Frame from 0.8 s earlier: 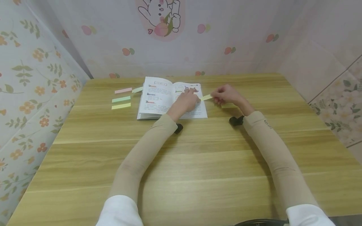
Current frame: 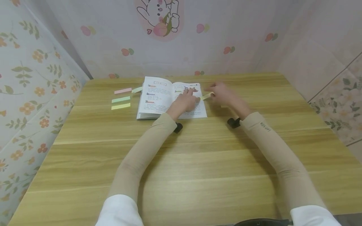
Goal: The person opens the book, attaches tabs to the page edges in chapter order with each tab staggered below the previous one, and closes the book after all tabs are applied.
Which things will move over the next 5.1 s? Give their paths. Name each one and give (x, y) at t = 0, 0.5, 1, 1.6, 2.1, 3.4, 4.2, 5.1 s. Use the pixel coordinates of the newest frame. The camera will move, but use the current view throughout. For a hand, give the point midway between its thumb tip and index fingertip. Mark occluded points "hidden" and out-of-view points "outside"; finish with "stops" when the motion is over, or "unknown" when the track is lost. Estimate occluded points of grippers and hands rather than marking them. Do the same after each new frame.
left hand: (199, 101) (200, 100) (200, 100) (200, 100) (199, 102) (190, 93) (179, 98) (174, 104)
right hand: (209, 93) (205, 99) (207, 100) (206, 100) (208, 100) (209, 93) (203, 107) (202, 112)

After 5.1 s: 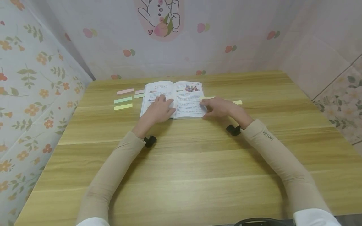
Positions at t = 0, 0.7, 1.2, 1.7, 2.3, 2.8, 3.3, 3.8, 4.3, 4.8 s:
yellow sticky tab: (208, 98) (208, 98) (208, 98) (207, 90) (206, 80) (205, 79) (197, 71) (188, 69) (176, 66) (154, 70)
left hand: (176, 104) (178, 107) (180, 109) (182, 109) (184, 108) (185, 109) (186, 102) (180, 92) (176, 86) (162, 88)
right hand: (203, 111) (207, 113) (204, 114) (204, 104) (206, 95) (201, 97) (196, 94) (186, 92) (177, 91) (173, 104)

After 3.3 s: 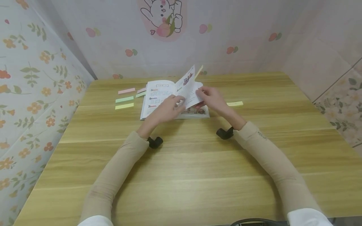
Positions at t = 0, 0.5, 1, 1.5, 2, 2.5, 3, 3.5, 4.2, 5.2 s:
yellow sticky tab: (199, 72) (190, 69) (178, 66) (157, 69) (144, 77) (138, 87) (138, 94) (138, 100) stops
left hand: (187, 103) (182, 92) (178, 86) (164, 88) (154, 90) (147, 102) (147, 109) (158, 102) (166, 106) (166, 107)
right hand: (198, 94) (188, 92) (178, 91) (175, 104) (173, 106) (172, 108) (171, 109) (171, 109) (177, 109) (197, 109)

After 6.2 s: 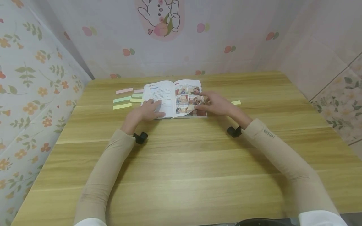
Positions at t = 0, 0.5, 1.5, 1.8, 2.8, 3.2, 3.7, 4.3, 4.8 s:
left hand: (164, 107) (164, 107) (164, 107) (164, 107) (164, 107) (164, 106) (162, 104) (159, 90) (159, 86)
right hand: (198, 101) (200, 101) (205, 98) (204, 96) (194, 96) (189, 95) (181, 93) (170, 96) (164, 98)

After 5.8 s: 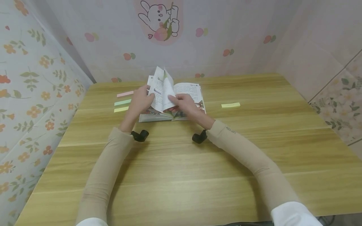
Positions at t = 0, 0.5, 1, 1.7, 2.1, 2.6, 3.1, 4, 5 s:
left hand: (154, 91) (150, 93) (149, 96) (155, 100) (155, 99) (158, 102) (157, 106) (156, 110) (157, 111)
right hand: (170, 99) (177, 99) (188, 99) (196, 100) (199, 104) (199, 107) (200, 109) (201, 107) (176, 94)

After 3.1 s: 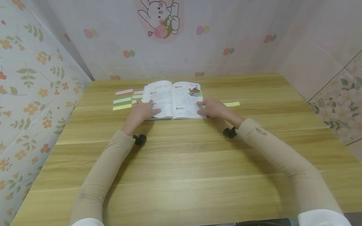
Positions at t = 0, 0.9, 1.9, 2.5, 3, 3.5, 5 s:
right hand: (199, 108) (201, 106) (176, 92) (172, 95) (169, 94) (169, 96) (171, 107)

